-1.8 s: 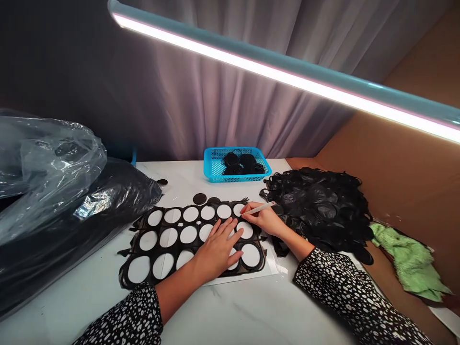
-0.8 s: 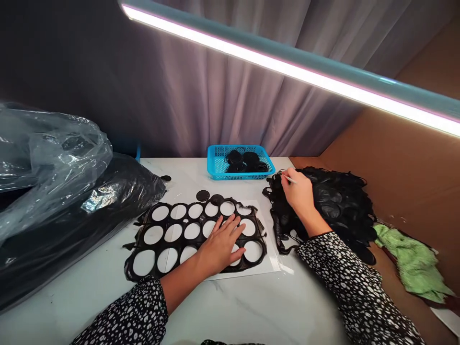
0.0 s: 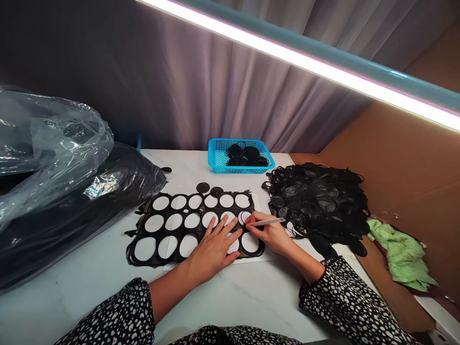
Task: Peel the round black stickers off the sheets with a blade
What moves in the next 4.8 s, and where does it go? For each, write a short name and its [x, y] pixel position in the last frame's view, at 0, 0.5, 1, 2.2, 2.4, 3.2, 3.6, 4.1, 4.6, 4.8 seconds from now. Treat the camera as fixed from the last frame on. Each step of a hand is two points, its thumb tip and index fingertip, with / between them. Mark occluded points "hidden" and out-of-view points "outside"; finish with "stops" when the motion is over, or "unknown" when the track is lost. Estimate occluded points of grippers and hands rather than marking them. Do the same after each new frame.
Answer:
slim silver craft blade: [266, 221] [296, 187] [278, 253] [291, 216] [259, 243] [255, 262] [260, 216] [251, 228] [248, 236] [271, 190]
bunch of thin black rings: hidden hidden hidden [265, 205] hidden hidden hidden hidden hidden [257, 182]
left hand: [238, 252]/[245, 233] [238, 254]/[246, 242] [236, 272]/[248, 256] [229, 277]/[241, 254] [221, 281]/[231, 260] [217, 283]/[230, 262] [224, 273]/[230, 245] [226, 259]/[230, 237] [223, 260]/[229, 238] [223, 262]/[229, 240]
right hand: [248, 225]/[252, 230] [284, 184]/[283, 188] [255, 252]/[258, 259] [270, 214]/[269, 217] [238, 247]/[240, 252] [244, 239]/[239, 240] [242, 218]/[246, 223] [232, 230]/[237, 236] [239, 220]/[235, 222] [256, 189]/[256, 192]

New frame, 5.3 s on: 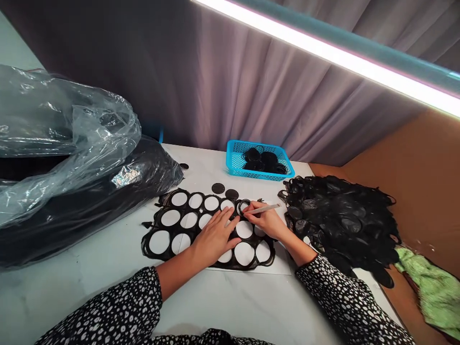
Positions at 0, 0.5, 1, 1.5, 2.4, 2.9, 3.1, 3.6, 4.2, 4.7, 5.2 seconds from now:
slim silver craft blade: [262, 209] [263, 212] [257, 232] [291, 180] [248, 215] [249, 214] [242, 223] [280, 184] [248, 228] [240, 258] [269, 213]
bunch of thin black rings: hidden hidden hidden [261, 182] [229, 207] [229, 207] [228, 209] [248, 188] [231, 223] [235, 223] [240, 223]
left hand: [239, 239]/[241, 218] [240, 239]/[240, 219] [238, 240]/[241, 220] [235, 242]/[239, 223] [227, 240]/[228, 220] [227, 240]/[229, 220] [227, 240]/[228, 220] [224, 237]/[226, 217] [219, 261]/[225, 240] [219, 262]/[224, 242] [218, 276]/[223, 256]
right hand: [246, 214]/[251, 218] [246, 215]/[249, 219] [246, 219]/[241, 219] [267, 180]/[274, 185] [230, 217]/[237, 221] [231, 216]/[237, 220] [229, 221]/[232, 225] [257, 183]/[265, 189] [227, 236]/[236, 239] [230, 234]/[229, 239] [243, 220]/[252, 225]

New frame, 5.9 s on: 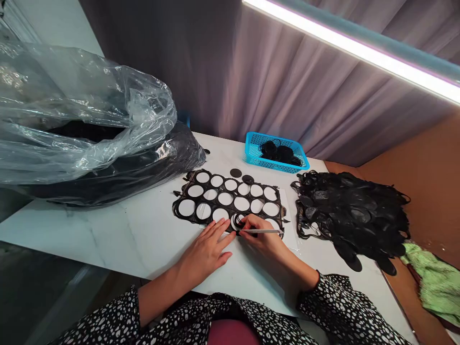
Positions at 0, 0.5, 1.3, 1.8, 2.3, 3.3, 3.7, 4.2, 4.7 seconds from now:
slim silver craft blade: [260, 231] [281, 196] [262, 193] [243, 220] [241, 223] [251, 191] [245, 200] [245, 205] [246, 207]
bunch of thin black rings: [238, 221] [273, 182] [230, 197] [222, 216] [222, 215] [233, 191] [231, 197] stops
left hand: [230, 250]/[237, 234] [228, 250]/[236, 234] [218, 249]/[221, 232] [218, 250]/[221, 233] [218, 249]/[221, 233] [229, 230]/[228, 214] stops
right hand: [242, 231]/[248, 234] [270, 193]/[270, 197] [237, 196]/[245, 200] [223, 228]/[232, 228] [224, 229]/[230, 229] [233, 200]/[242, 202] [229, 206]/[238, 208] [227, 209]/[233, 212] [229, 209]/[236, 212]

